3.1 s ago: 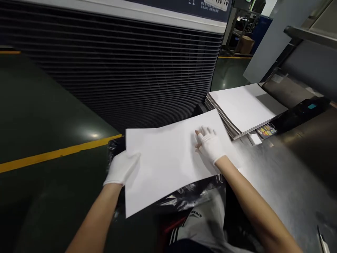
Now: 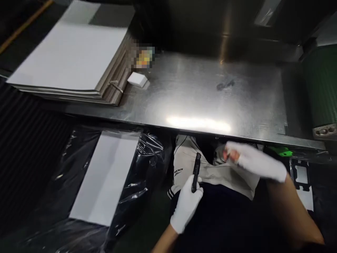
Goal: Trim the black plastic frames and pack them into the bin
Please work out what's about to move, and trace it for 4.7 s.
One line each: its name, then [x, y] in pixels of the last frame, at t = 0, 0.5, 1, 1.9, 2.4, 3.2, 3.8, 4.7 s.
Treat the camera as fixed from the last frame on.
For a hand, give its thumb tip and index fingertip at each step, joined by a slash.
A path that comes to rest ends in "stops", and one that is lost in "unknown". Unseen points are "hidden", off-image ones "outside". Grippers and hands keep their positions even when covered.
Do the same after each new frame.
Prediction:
black plastic frame: [196, 172] [207, 169] [207, 166] [199, 172] [199, 175] [201, 114] [212, 105] [202, 119]
utility knife: [227, 152] [207, 185] [212, 183] [215, 196] [216, 195] [253, 133] [213, 122] [243, 104]
left hand: [200, 189]/[201, 183] [209, 185]/[206, 186] [210, 188]/[209, 182] [210, 189]/[203, 191] [210, 190]/[202, 195] [196, 110]/[199, 133] [210, 97]/[210, 116] [187, 111]/[183, 134]
right hand: [221, 149]/[225, 159] [206, 183]/[207, 193] [211, 180]/[217, 193] [214, 193]/[218, 203] [214, 192]/[218, 204] [250, 135]/[246, 136] [217, 121]/[216, 121] [227, 115]/[201, 120]

